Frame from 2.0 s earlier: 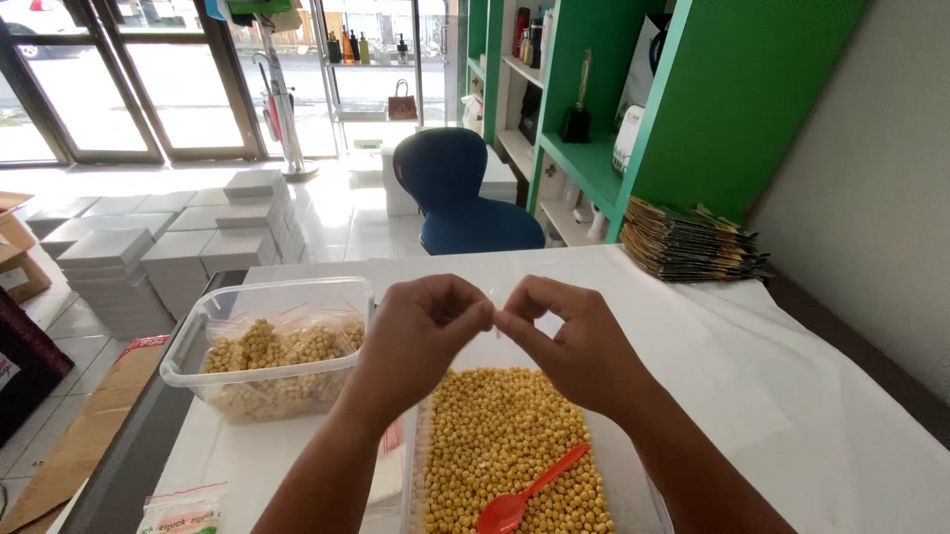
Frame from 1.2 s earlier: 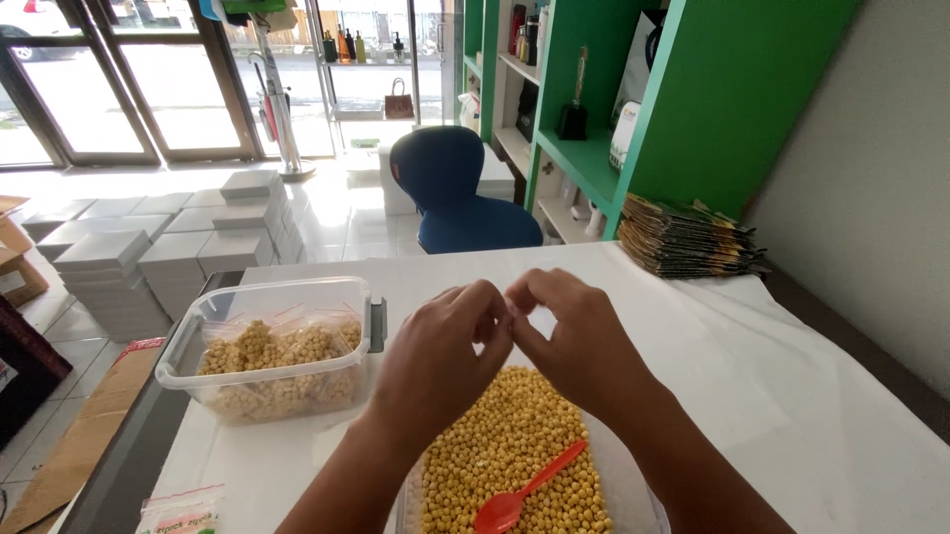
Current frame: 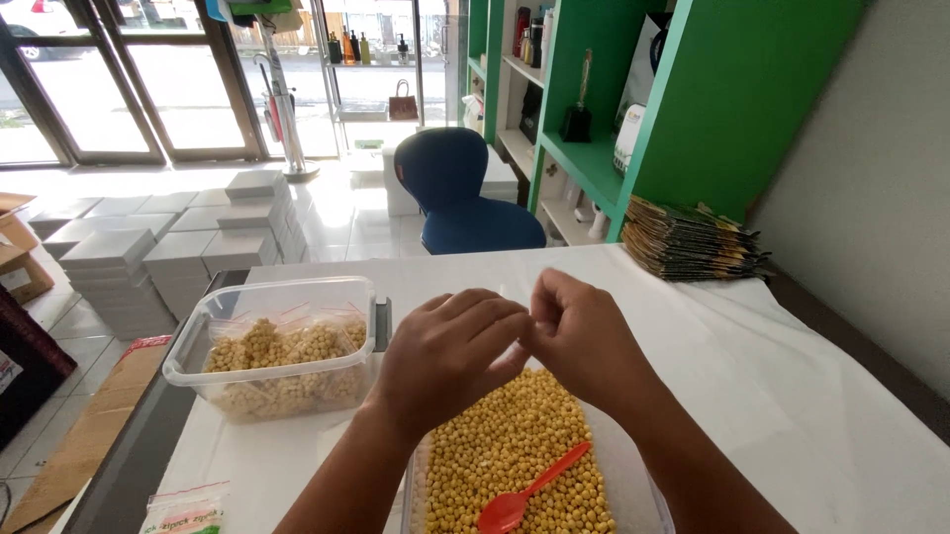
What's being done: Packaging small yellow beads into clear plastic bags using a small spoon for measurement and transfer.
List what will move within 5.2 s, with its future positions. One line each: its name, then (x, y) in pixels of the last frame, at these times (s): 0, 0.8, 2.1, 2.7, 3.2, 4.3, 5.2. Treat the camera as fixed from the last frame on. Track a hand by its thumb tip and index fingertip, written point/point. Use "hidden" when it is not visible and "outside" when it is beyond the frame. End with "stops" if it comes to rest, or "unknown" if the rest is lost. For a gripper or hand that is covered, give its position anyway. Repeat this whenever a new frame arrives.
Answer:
red plastic spoon: (530, 490) (528, 519) (590, 350) (575, 340) (577, 332) (531, 472) (572, 330)
small clear zip bag: (528, 320) (502, 328) (514, 348) (509, 357) (506, 355) (492, 326) (507, 349)
left hand: (528, 347)/(533, 325) (521, 338)/(512, 322) (523, 367)/(526, 332) (521, 377)/(525, 337) (531, 382)/(525, 341) (520, 338)/(516, 310) (521, 370)/(523, 329)
right hand: (503, 310)/(535, 336) (572, 489)/(571, 502) (616, 341)/(625, 363) (598, 335)/(596, 337) (595, 331)/(609, 339) (550, 459)/(563, 460) (595, 326)/(591, 330)

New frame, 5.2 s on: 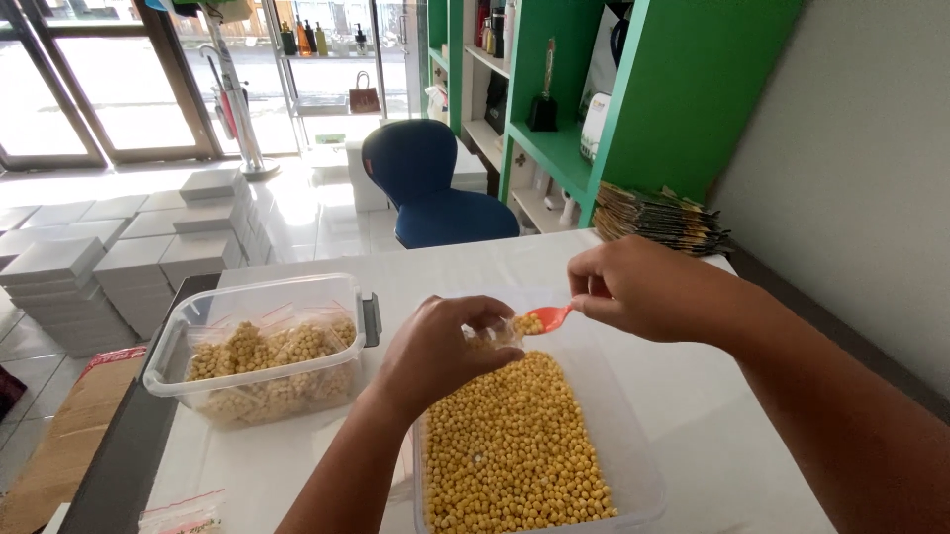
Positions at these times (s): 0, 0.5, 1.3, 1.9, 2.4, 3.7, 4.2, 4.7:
red plastic spoon: (561, 313) (568, 302) (556, 320) (544, 307) (518, 465) stops
small clear zip bag: (497, 335) (497, 326) (501, 344) (498, 351) (481, 360) (504, 331) (503, 335) (365, 285)
left hand: (512, 355)/(511, 316) (514, 324)/(508, 301) (514, 355)/(513, 331) (512, 351)/(511, 333) (516, 339)/(484, 344) (494, 307)/(494, 303) (497, 313)/(497, 313) (355, 253)/(354, 253)
right hand: (581, 308)/(577, 312) (597, 291)/(594, 313) (571, 308)/(580, 322) (569, 297)/(577, 309) (524, 404)/(542, 394) (511, 305)/(517, 314) (504, 313)/(517, 324) (486, 339)/(495, 317)

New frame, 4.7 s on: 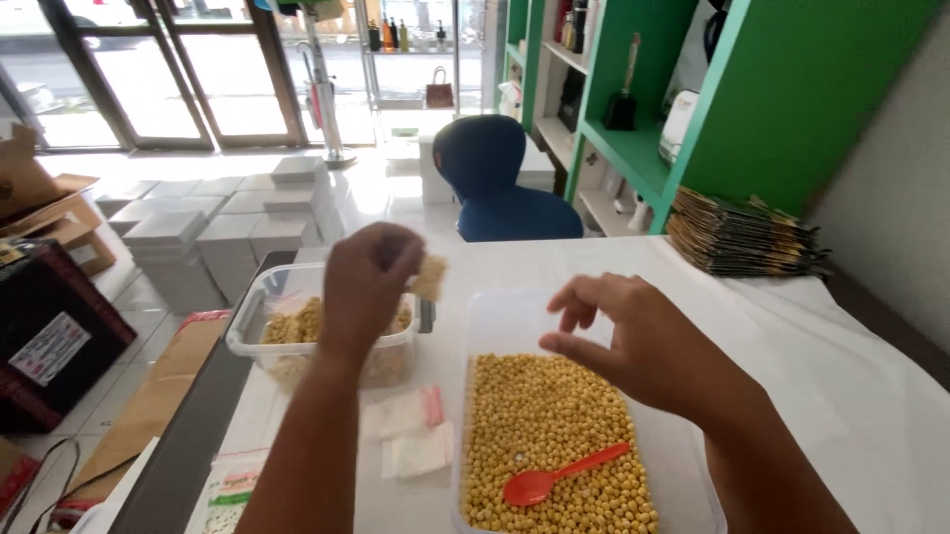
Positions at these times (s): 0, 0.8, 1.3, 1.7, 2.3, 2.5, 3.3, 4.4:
small clear zip bag: hidden hidden (381, 363) (553, 304) (571, 306) (561, 300) (557, 318) (548, 316)
small clear zip bag: hidden hidden (378, 365) (501, 299) (532, 315) (470, 300) hidden hidden
left hand: (421, 243)/(420, 243) (345, 446)/(363, 451) (375, 375)/(354, 387) (518, 302)/(520, 299) (537, 294)/(543, 303) (469, 289)/(478, 288) (527, 330)/(513, 346) (550, 302)/(554, 317)
right hand: (543, 339)/(554, 319) (522, 411)/(535, 404) (528, 397)/(543, 389) (540, 330)/(545, 330) (570, 293)/(571, 307) (570, 290)/(570, 305) (563, 315)/(563, 322) (552, 315)/(544, 319)

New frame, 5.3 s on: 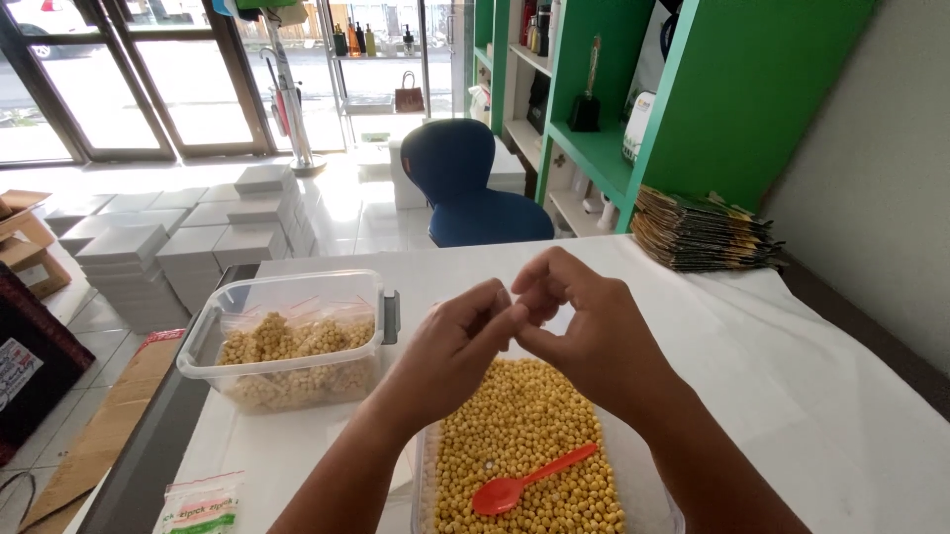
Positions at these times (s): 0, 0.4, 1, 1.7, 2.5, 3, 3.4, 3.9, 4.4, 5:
red plastic spoon: (531, 478) (531, 478) (531, 478) (531, 478) (531, 478) (522, 374) (574, 441) (516, 458) (547, 439) (592, 336)
small clear zip bag: (517, 309) (511, 299) (519, 313) (535, 316) (507, 293) (507, 297) (499, 288) (504, 299) (516, 318) (522, 355)
left hand: (525, 307)/(516, 339) (504, 299)/(512, 326) (521, 316)/(514, 326) (534, 337)/(544, 304) (523, 297)/(507, 276) (523, 311)/(505, 275) (508, 297)/(505, 274) (515, 309)/(514, 282) (534, 336)/(527, 295) (542, 376)/(546, 329)
right hand: (504, 317)/(516, 299) (512, 310)/(522, 291) (514, 312)/(525, 302) (528, 305)/(548, 336) (541, 408)/(546, 421) (546, 387)/(548, 389) (583, 451)/(592, 438) (530, 447)/(528, 464) (558, 427)/(559, 439) (618, 327)/(625, 346)

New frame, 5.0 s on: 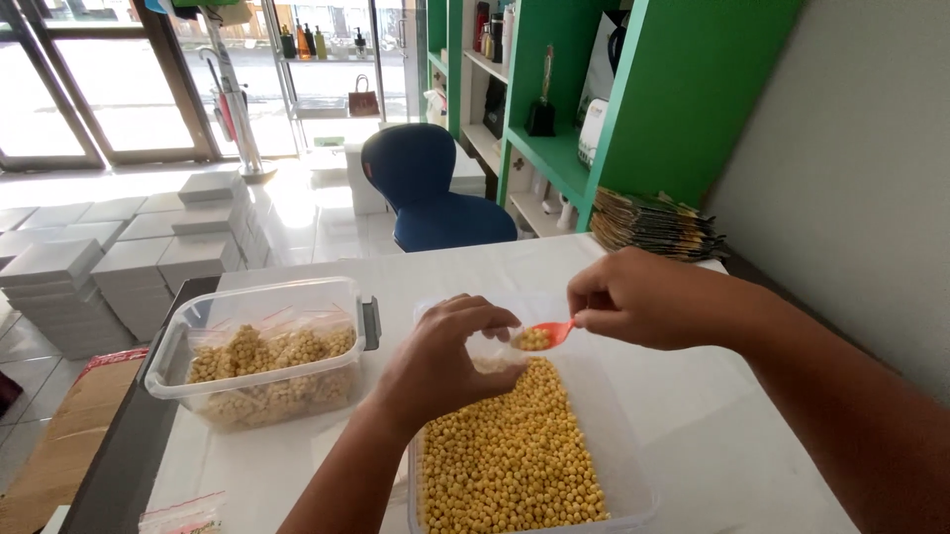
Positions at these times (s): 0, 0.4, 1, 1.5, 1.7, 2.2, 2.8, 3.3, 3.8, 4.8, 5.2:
red plastic spoon: (561, 329) (546, 329) (563, 305) (515, 483) (519, 444) (576, 345) (556, 313) (507, 497) (541, 410) (563, 317) (559, 322)
small clear zip bag: (497, 352) (501, 349) (494, 338) (469, 308) (487, 315) (492, 340) (494, 340) (472, 303) (489, 318) (492, 343) (494, 345)
left hand: (518, 369)/(519, 326) (519, 372)/(520, 328) (513, 346)/(508, 322) (479, 294)/(477, 280) (507, 326)/(497, 299) (513, 358)/(516, 323) (512, 354)/(512, 326) (477, 287)/(475, 270) (506, 333)/(498, 302) (520, 363)/(508, 323) (524, 365)/(509, 325)
right hand: (584, 320)/(591, 337) (569, 323)/(575, 333) (597, 307)/(604, 320) (536, 466)/(536, 478) (542, 432)/(539, 436) (602, 332)/(610, 349) (584, 314)/(594, 327) (519, 475)/(531, 486) (560, 394)/(553, 405) (587, 311)/(578, 315) (581, 317)/(572, 323)

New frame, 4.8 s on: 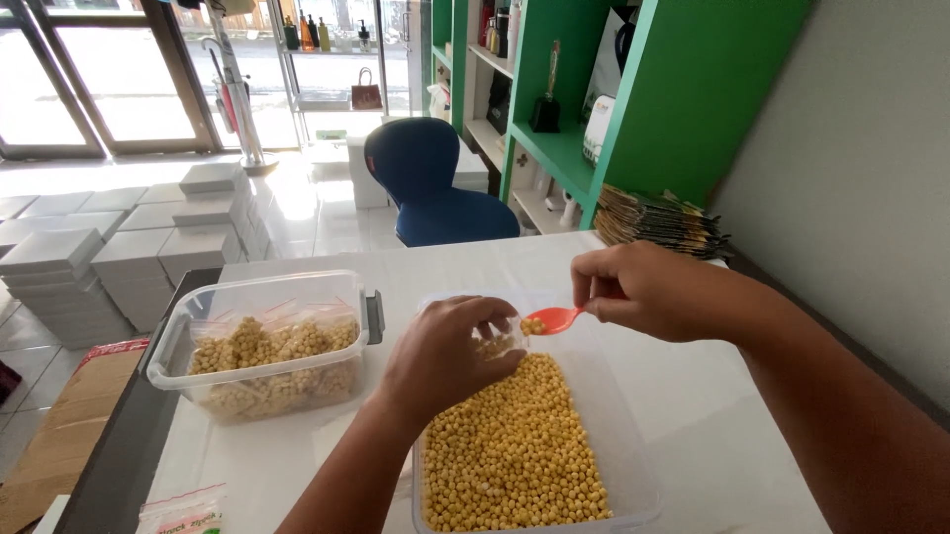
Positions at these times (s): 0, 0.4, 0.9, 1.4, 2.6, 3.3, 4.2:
red plastic spoon: (570, 314) (565, 320) (559, 416) (516, 462) stops
small clear zip bag: (499, 340) (501, 342) (500, 327) (503, 347) (500, 330) (409, 277) hidden
left hand: (526, 360)/(514, 319) (530, 362)/(515, 322) (515, 332)/(502, 312) (511, 326)/(490, 314) (497, 305)/(492, 304) (418, 281)/(406, 243) (347, 484)/(347, 495)
right hand: (595, 309)/(586, 313) (589, 315)/(579, 320) (580, 396)/(575, 404) (485, 345)/(498, 334) (501, 310)/(502, 310) (496, 320)/(502, 306) (478, 412)/(496, 412)

